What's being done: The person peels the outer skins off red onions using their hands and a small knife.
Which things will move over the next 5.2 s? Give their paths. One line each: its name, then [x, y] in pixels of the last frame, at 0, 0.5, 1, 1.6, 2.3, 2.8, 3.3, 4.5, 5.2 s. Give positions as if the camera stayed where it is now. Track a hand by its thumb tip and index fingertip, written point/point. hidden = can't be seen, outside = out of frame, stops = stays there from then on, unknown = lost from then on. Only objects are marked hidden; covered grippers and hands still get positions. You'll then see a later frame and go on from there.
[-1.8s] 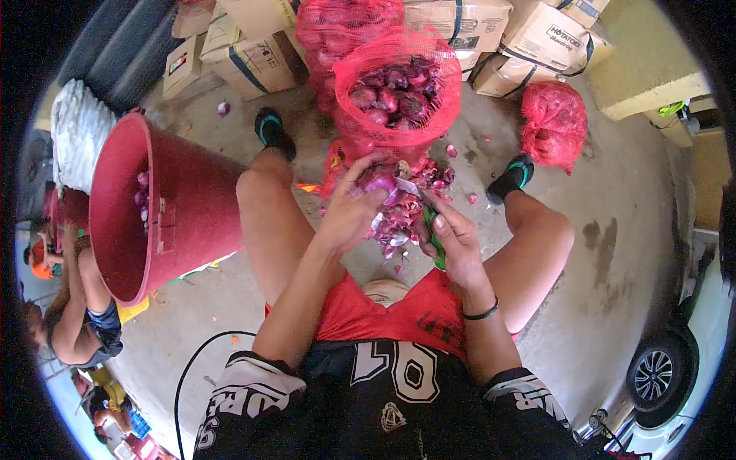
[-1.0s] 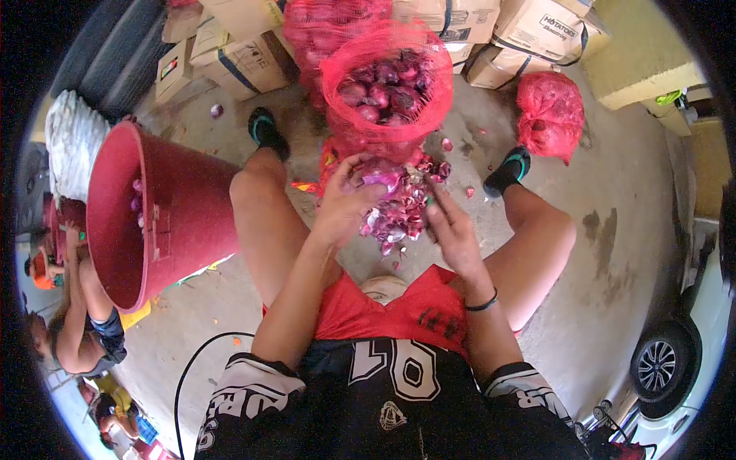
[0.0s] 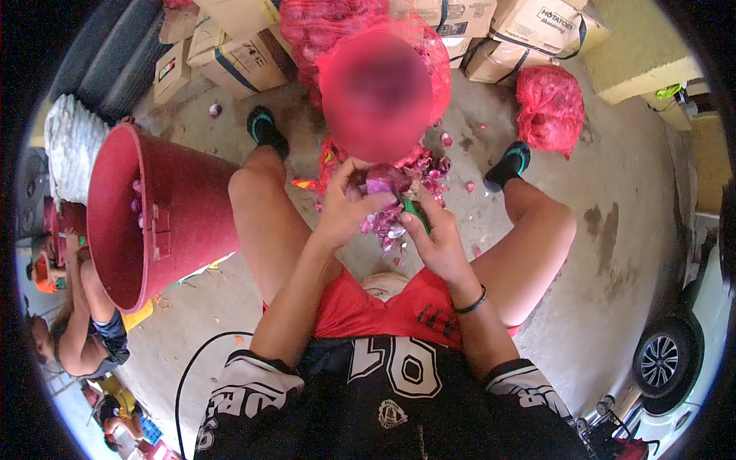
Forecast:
small green-handled knife: [411, 207] [413, 205] [426, 192] [409, 212] [417, 206] [411, 210] [421, 198] [428, 188] [407, 198]
red onion: [384, 185] [383, 193] [384, 199] [376, 191] [380, 196] [383, 195] [396, 199] [379, 181] [371, 181]
left hand: [389, 193]/[379, 172] [376, 190]/[381, 183] [378, 196]/[381, 177] [379, 196]/[379, 180] [375, 190]/[380, 178] [380, 196]/[380, 173] [395, 221]/[395, 176] [386, 200]/[373, 156] [389, 200]/[368, 157]
right hand: [404, 218]/[410, 181] [405, 215]/[406, 181] [424, 195]/[427, 166] [405, 221]/[401, 187] [409, 215]/[406, 184] [407, 218]/[403, 186] [420, 204]/[416, 179] [421, 198]/[428, 175] [405, 206]/[409, 175]

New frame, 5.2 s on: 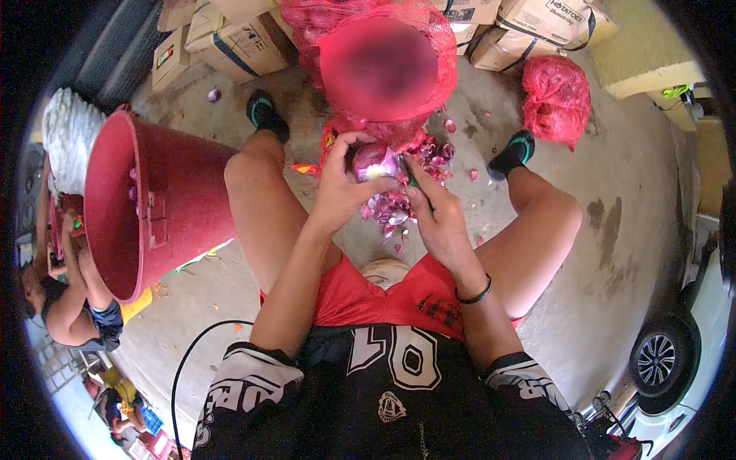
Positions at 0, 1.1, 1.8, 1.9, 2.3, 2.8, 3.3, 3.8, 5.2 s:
small green-handled knife: [412, 183] [425, 179] [414, 185] [414, 182] [437, 168] [479, 184] [415, 185] [455, 193] [419, 172]
red onion: [374, 164] [387, 167] [386, 165] [385, 166] [388, 169] [381, 162] [381, 166] [378, 159] [386, 158]
left hand: [393, 184]/[371, 139] [379, 178]/[375, 133] [394, 174]/[383, 143] [393, 174]/[382, 144] [379, 171]/[387, 143] [376, 161]/[376, 138] [395, 185]/[386, 147] [374, 169]/[367, 134] [383, 164]/[378, 141]
right hand: [409, 191]/[414, 159] [425, 186]/[418, 160] [417, 197]/[422, 159] [413, 193]/[415, 159] [434, 178]/[430, 155] [490, 166]/[486, 136] [416, 195]/[413, 161] [455, 168]/[450, 142] [417, 181]/[418, 152]

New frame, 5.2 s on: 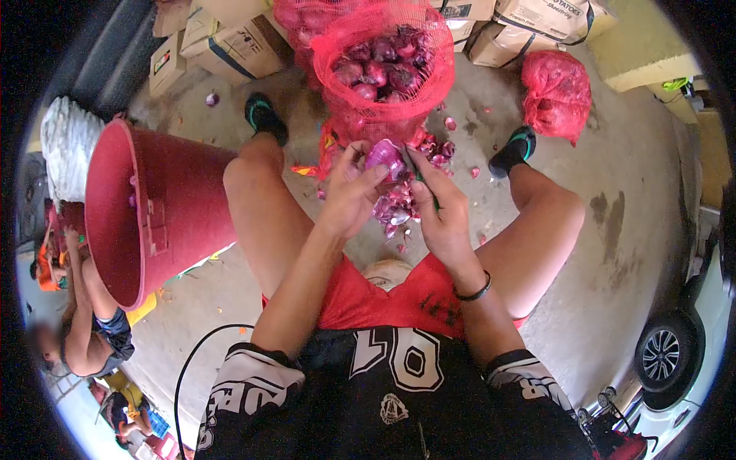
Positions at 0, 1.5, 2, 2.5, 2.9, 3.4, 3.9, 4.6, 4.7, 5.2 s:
small green-handled knife: [416, 175] [459, 178] [462, 175] [463, 160] [462, 163] [446, 156] [467, 173] [450, 164] [437, 165] [399, 196]
red onion: [383, 161] [389, 191] [324, 155] hidden hidden hidden hidden hidden hidden hidden
red onion: hidden hidden hidden hidden hidden hidden [382, 61] [374, 49] [345, 67] [366, 164]
left hand: [380, 167]/[375, 144] [388, 191]/[396, 163] [316, 152]/[317, 130] [431, 207]/[422, 208] [427, 205]/[420, 209] [429, 211]/[414, 214] [398, 59]/[392, 49] [392, 68]/[379, 23] [352, 85]/[328, 34] [380, 191]/[354, 143]
right hand: [415, 184]/[415, 154] [442, 180]/[452, 175] [444, 180]/[458, 158] [409, 184]/[484, 142] [418, 186]/[474, 147] [414, 196]/[460, 151] [446, 170]/[477, 142] [448, 174]/[451, 147] [437, 177]/[436, 146] [394, 208]/[406, 162]

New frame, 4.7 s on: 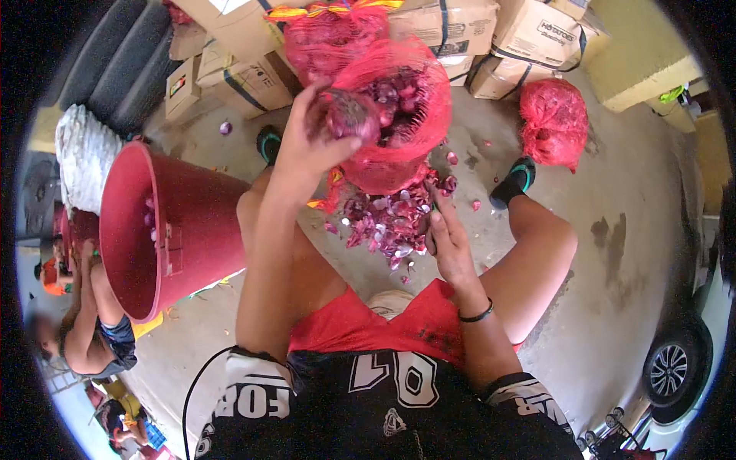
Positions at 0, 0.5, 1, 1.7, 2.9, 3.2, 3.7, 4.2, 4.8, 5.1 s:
small green-handled knife: [432, 205] [397, 234] [401, 231] [411, 224] [402, 231] [402, 229] [421, 239] [428, 238] [466, 218] [429, 224]
red onion: [348, 118] [368, 205] [375, 212] [385, 221] [379, 204] [380, 204] [385, 206] [375, 213] stops
left hand: [354, 136]/[334, 87] [380, 229]/[357, 185] [389, 235]/[364, 190] [380, 222]/[378, 202] [379, 217]/[367, 193] [380, 214]/[370, 192] [379, 214]/[372, 189] [370, 213]/[375, 187] [369, 218]/[367, 184] [380, 221]/[369, 189]
right hand: [432, 215]/[432, 186] [392, 244]/[404, 203] [396, 239]/[406, 203] [406, 233]/[406, 211] [392, 236]/[407, 197] [395, 232]/[404, 195] [420, 220]/[416, 195] [425, 223]/[418, 197] [468, 201]/[474, 176] [414, 230]/[424, 193]

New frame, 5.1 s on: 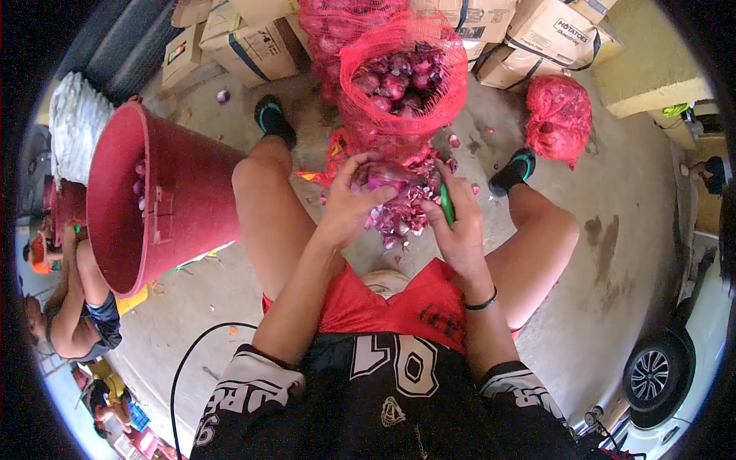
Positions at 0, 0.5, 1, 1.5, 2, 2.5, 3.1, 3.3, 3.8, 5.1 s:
small green-handled knife: [445, 198] [447, 194] [459, 192] [462, 195] [471, 193] [459, 175] [418, 199] stops
red onion: [385, 182] [403, 194] [409, 202] [414, 200] [416, 204] [393, 184] [388, 181] [392, 185] [162, 97] hidden
left hand: [393, 191]/[383, 158] [411, 211]/[404, 173] [417, 229]/[412, 178] [409, 215]/[403, 185] [416, 230]/[413, 181] [393, 198]/[390, 159] [390, 202]/[383, 160] [389, 209]/[381, 162] [168, 117]/[184, 97] [382, 101]/[373, 81]
right hand: [429, 203]/[442, 165] [431, 198]/[438, 191] [435, 191]/[437, 190] [437, 187]/[439, 175] [449, 181]/[446, 180] [458, 181]/[462, 166] [415, 207]/[424, 180] [423, 206]/[428, 181] [418, 209]/[418, 191] [417, 205]/[419, 180]

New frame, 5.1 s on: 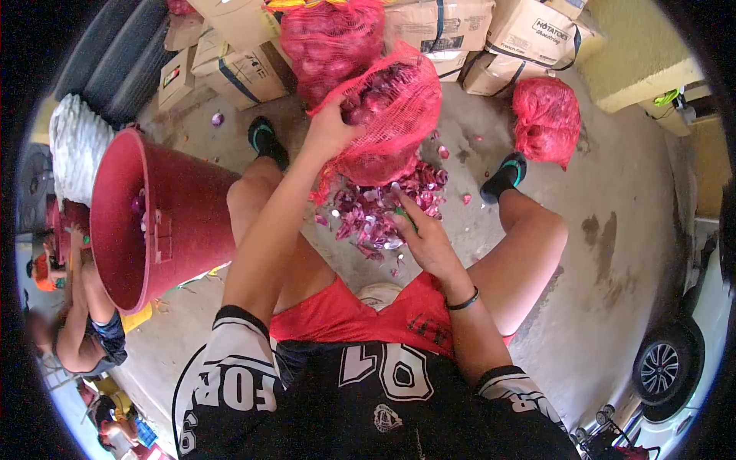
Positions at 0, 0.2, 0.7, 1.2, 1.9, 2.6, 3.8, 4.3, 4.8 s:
small green-handled knife: [401, 212] [395, 208] [414, 200] [398, 215] [395, 215] [397, 216] [410, 237] [434, 221] [393, 217]
red onion: [358, 113] [366, 115] [358, 112] [370, 192] [369, 197] [372, 201] [370, 201] [374, 197] [355, 195]
left hand: [361, 120]/[351, 101] [375, 133]/[370, 106] [351, 122]/[346, 95] [372, 209]/[362, 170] [374, 220]/[360, 177] [376, 220]/[361, 180] [367, 205]/[369, 174] [365, 210]/[366, 171] [371, 208]/[357, 170]
right hand: [397, 219]/[399, 194] [392, 218]/[395, 196] [413, 207]/[413, 186] [396, 225]/[400, 193] [392, 227]/[395, 193] [393, 226]/[397, 194] [408, 223]/[397, 201] [443, 197]/[434, 173] [389, 224]/[397, 185]

